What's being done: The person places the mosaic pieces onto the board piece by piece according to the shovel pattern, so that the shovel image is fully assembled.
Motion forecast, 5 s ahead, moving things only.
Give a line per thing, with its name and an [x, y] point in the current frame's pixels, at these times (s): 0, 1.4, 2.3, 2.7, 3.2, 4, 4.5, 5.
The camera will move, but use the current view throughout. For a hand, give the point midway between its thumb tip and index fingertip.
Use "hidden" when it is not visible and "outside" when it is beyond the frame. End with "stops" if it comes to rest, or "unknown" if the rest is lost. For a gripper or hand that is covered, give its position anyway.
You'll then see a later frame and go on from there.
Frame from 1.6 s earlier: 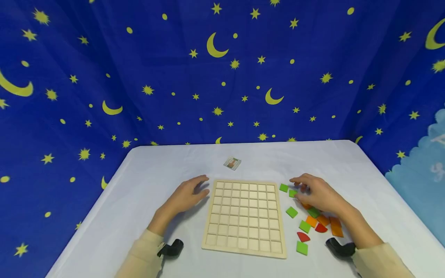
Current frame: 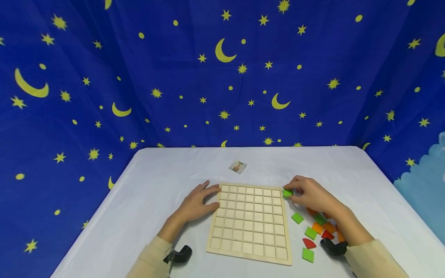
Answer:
green square tile: [287, 194] [269, 187] [252, 187] [247, 187] [242, 189] stops
right hand: [284, 195] [266, 186] [250, 187] [244, 188] [239, 190] [247, 188] [264, 185] [284, 188]

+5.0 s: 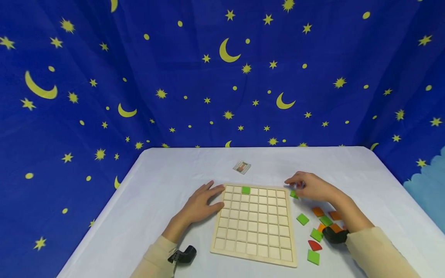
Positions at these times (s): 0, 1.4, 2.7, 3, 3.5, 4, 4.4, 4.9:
green square tile: [294, 194] [293, 191] [276, 188] [271, 189] [263, 190] [257, 190] [253, 191] [254, 191]
right hand: [288, 189] [289, 192] [273, 188] [268, 190] [260, 191] [254, 191] stops

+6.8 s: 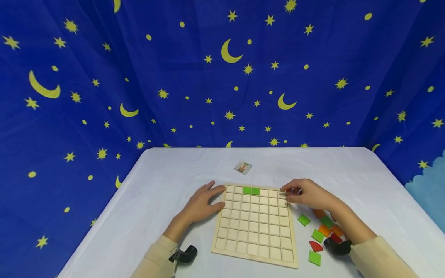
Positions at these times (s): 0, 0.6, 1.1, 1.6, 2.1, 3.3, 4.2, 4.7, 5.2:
green square tile: [304, 220] [304, 220] [303, 215] [304, 214] [301, 207] [284, 196] [276, 195] [268, 193] [264, 192]
right hand: [282, 196] [292, 206] [295, 210] [301, 218] [296, 209] [280, 197] [272, 197] [265, 194] [261, 193]

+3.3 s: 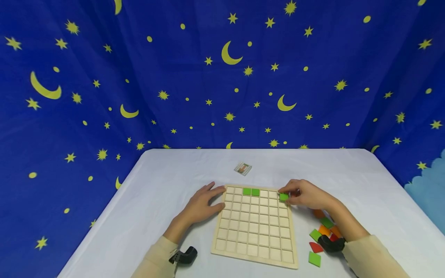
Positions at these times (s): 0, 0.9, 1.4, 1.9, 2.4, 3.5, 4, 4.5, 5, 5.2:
green square tile: [284, 197] [276, 196] [268, 193] [264, 193] stops
right hand: [280, 198] [272, 198] [265, 195] [261, 194] [262, 192] [288, 197] [297, 204] [311, 207] stops

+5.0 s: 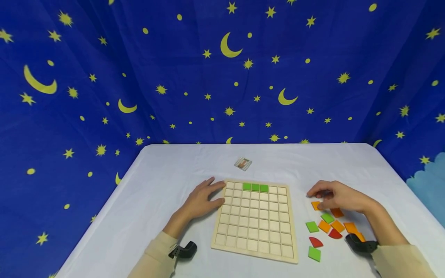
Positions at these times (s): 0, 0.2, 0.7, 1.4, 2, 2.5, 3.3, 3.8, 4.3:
orange square tile: [316, 205] [316, 204] [314, 201] [308, 197] [296, 189] [286, 189] [272, 190] [265, 190] [259, 192]
right hand: [311, 201] [312, 203] [311, 203] [305, 198] [292, 191] [283, 191] [269, 190] [261, 190] [256, 193]

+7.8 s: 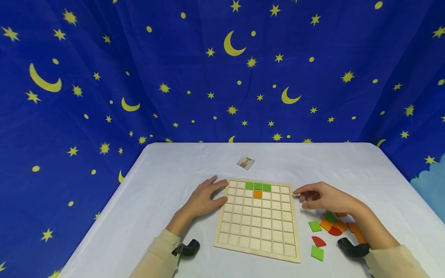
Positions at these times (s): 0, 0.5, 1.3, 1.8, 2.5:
orange square tile: [326, 225] [326, 225] [320, 217] [316, 208] [309, 202]
right hand: [297, 200] [312, 212] [315, 215] [312, 211] [305, 204]

